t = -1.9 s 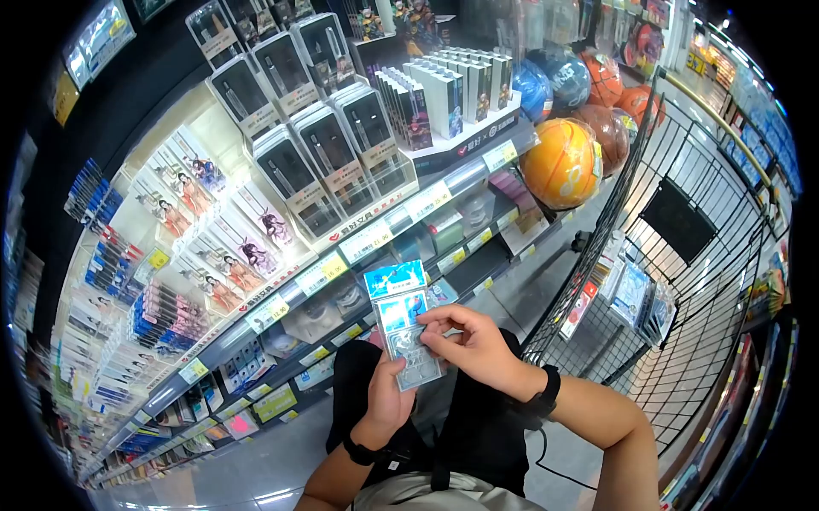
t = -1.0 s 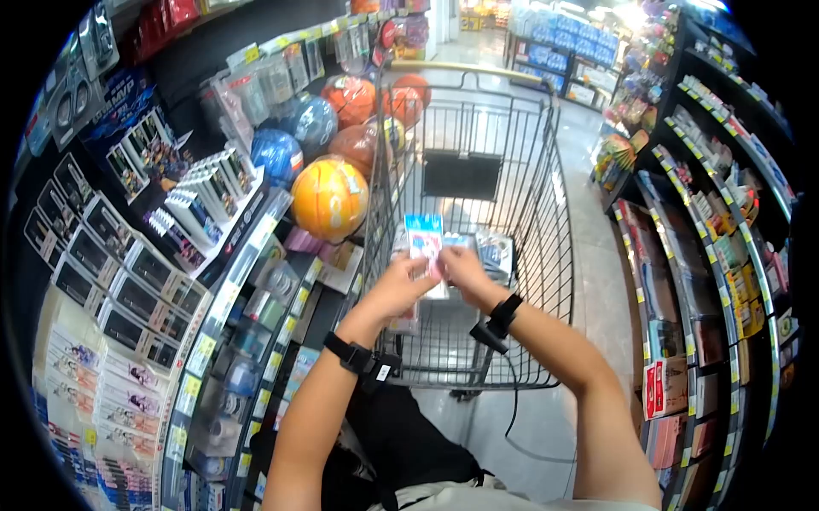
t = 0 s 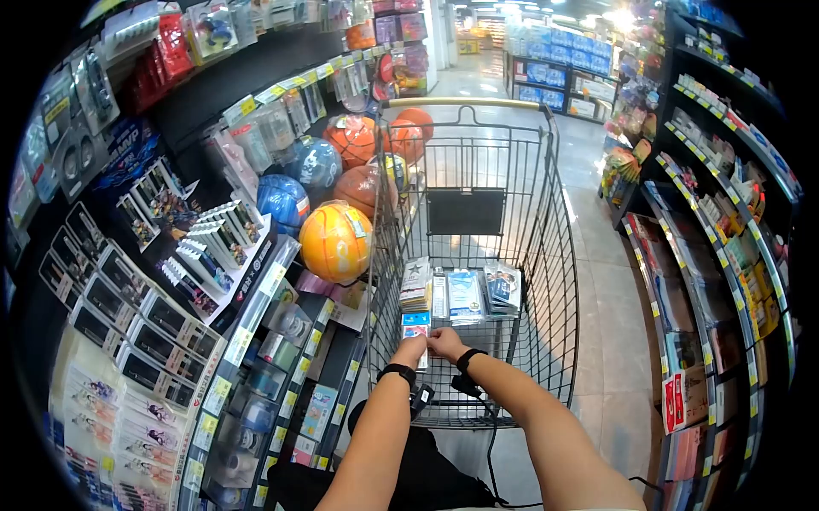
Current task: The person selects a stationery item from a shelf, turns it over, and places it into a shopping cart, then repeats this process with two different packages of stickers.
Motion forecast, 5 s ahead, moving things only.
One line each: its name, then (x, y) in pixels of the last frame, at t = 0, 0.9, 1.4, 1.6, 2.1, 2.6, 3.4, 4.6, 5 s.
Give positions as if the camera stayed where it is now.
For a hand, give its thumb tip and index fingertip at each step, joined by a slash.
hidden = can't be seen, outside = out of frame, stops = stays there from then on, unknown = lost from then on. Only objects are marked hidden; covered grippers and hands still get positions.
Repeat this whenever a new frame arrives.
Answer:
orange-topped pink sticker pack: hidden hidden hidden hidden hidden hidden (96, 368) (250, 434) (243, 432)
left hand: (423, 336)/(428, 343) (64, 249)/(72, 226) unknown
right hand: (423, 341)/(424, 343) (96, 207)/(98, 194) unknown

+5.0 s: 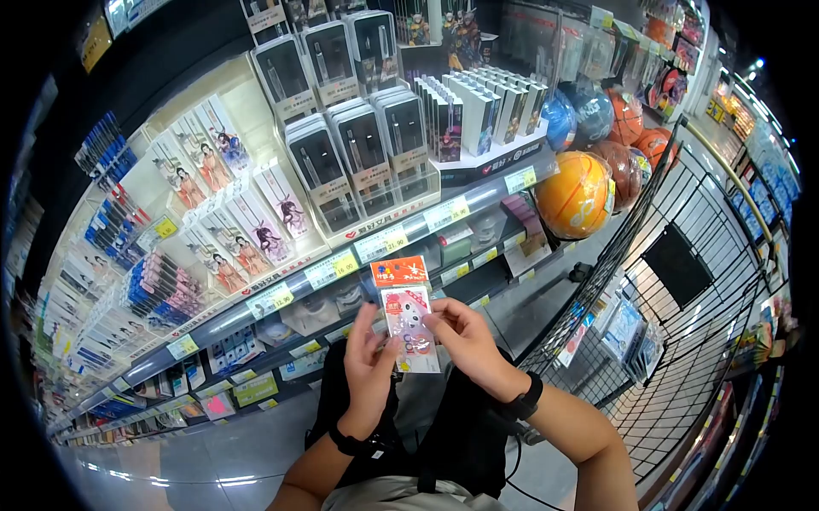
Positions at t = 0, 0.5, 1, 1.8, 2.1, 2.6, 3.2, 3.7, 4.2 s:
orange-topped pink sticker pack: (407, 314) (394, 343) (401, 347) (423, 326) (520, 268) (646, 328) (589, 338) (580, 332) (577, 330)
left hand: (397, 339)/(384, 313) (393, 364)/(401, 336) (385, 360)/(402, 339) (410, 346)/(414, 336) (494, 289)/(488, 277) (631, 326)/(626, 319) (577, 342)/(569, 324) (578, 350)/(569, 344) (594, 357)/(588, 352)
right hand: (428, 319)/(420, 313) (421, 330)/(419, 309) (416, 338)/(413, 328) (433, 317)/(420, 315) (552, 264)/(525, 258) (642, 327)/(637, 328) (584, 357)/(587, 340) (570, 356)/(573, 346) (578, 350)/(578, 345)

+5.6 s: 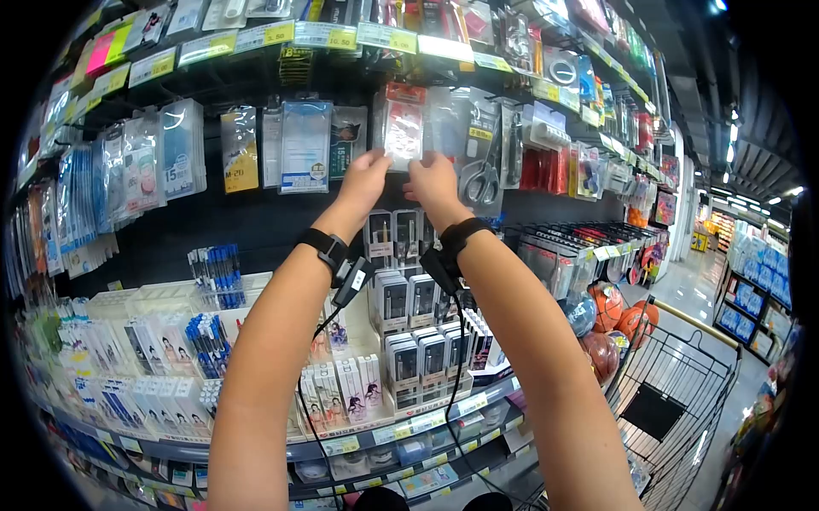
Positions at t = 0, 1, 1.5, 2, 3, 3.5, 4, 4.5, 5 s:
orange-topped pink sticker pack: (404, 128) (476, 121) (489, 433) (467, 466) (456, 480) (455, 484) (458, 482) (456, 483) (552, 425)
left hand: (390, 158)/(388, 150) (449, 144)/(432, 129) (480, 458)/(480, 444) (462, 484)/(460, 473) (452, 492)/(459, 485) (452, 497)/(460, 491) (449, 484)/(481, 485) (461, 494)/(464, 492) (539, 443)/(538, 435)
right hand: (412, 162)/(420, 156) (496, 130)/(478, 140) (505, 444)/(497, 446) (491, 468)/(478, 469) (485, 474)/(483, 464) (486, 472)/(482, 465) (490, 468)/(484, 463) (483, 474)/(472, 472) (572, 424)/(564, 420)

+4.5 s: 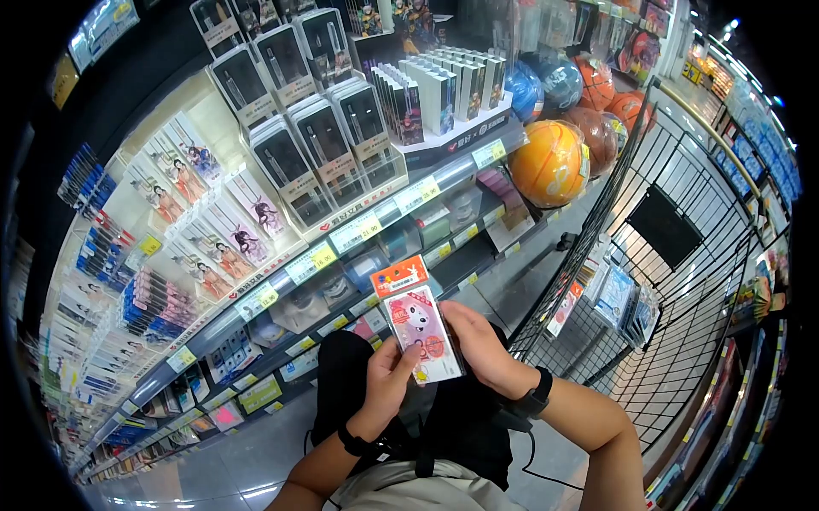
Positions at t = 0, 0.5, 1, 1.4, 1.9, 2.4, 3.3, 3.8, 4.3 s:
orange-topped pink sticker pack: (417, 321) (521, 231) (604, 290) (562, 300) stops
left hand: (415, 348)/(421, 341) (516, 273)/(514, 253) (597, 299)/(596, 285) (578, 319)/(564, 315) (585, 329)/(572, 325) (624, 172)/(635, 177) unknown
right hand: (442, 313)/(428, 310) (575, 239)/(559, 228) (620, 300)/(615, 299) (567, 319)/(564, 316) (567, 327)/(566, 315) (640, 166)/(632, 156) unknown

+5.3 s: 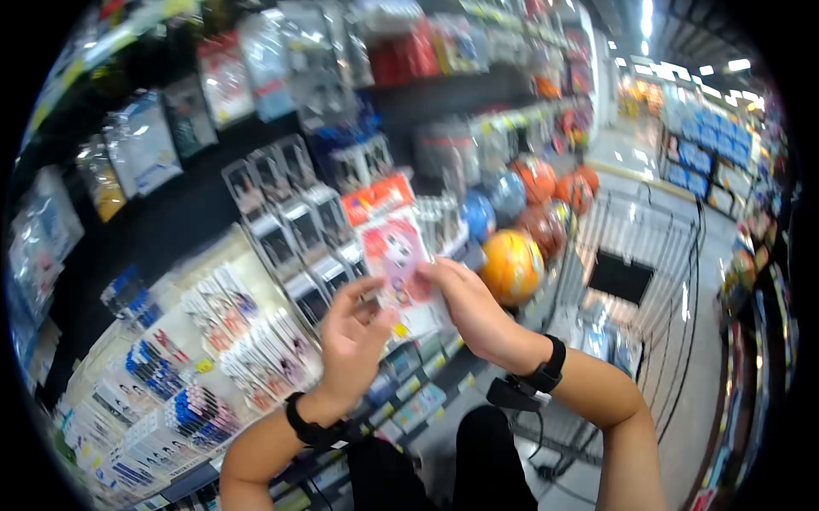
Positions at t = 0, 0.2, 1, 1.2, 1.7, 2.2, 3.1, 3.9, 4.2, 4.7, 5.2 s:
orange-topped pink sticker pack: (395, 258) (506, 356) (571, 359) (570, 358) (549, 369) (546, 371) (576, 362) (605, 331) (568, 352) (548, 365) (549, 365)
left hand: (390, 314)/(378, 280) (494, 388)/(492, 366) (556, 386)/(557, 369) (556, 383)/(555, 361) (540, 379)/(553, 372) (535, 376)/(555, 369) (569, 369)/(571, 354) (594, 328)/(593, 319) (575, 354)/(561, 349) (563, 370)/(547, 374) (564, 367)/(555, 370)
right hand: (425, 265)/(408, 270) (524, 352)/(504, 356) (584, 362)/(568, 365) (586, 359)/(571, 360) (569, 372)/(562, 367) (561, 379)/(566, 367) (594, 354)/(579, 354) (610, 337)/(606, 329) (574, 356)/(576, 351) (554, 373)/(558, 369) (557, 374)/(559, 372)

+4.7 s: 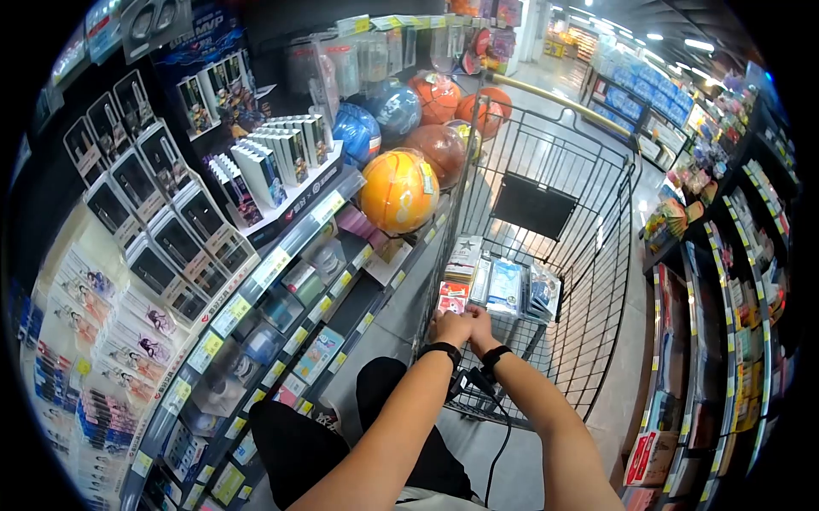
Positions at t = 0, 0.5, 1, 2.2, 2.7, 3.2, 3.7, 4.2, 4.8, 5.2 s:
orange-topped pink sticker pack: (450, 305) (450, 306) (447, 322) stops
orange-topped pink sticker pack: hidden hidden hidden hidden hidden hidden (196, 167) (293, 320) (265, 347) (291, 356)
left hand: (468, 314)/(450, 317) (469, 309)/(460, 312) (419, 197)/(438, 185) unknown
right hand: (459, 313)/(464, 307) (463, 314)/(465, 311) (465, 160)/(451, 154) unknown

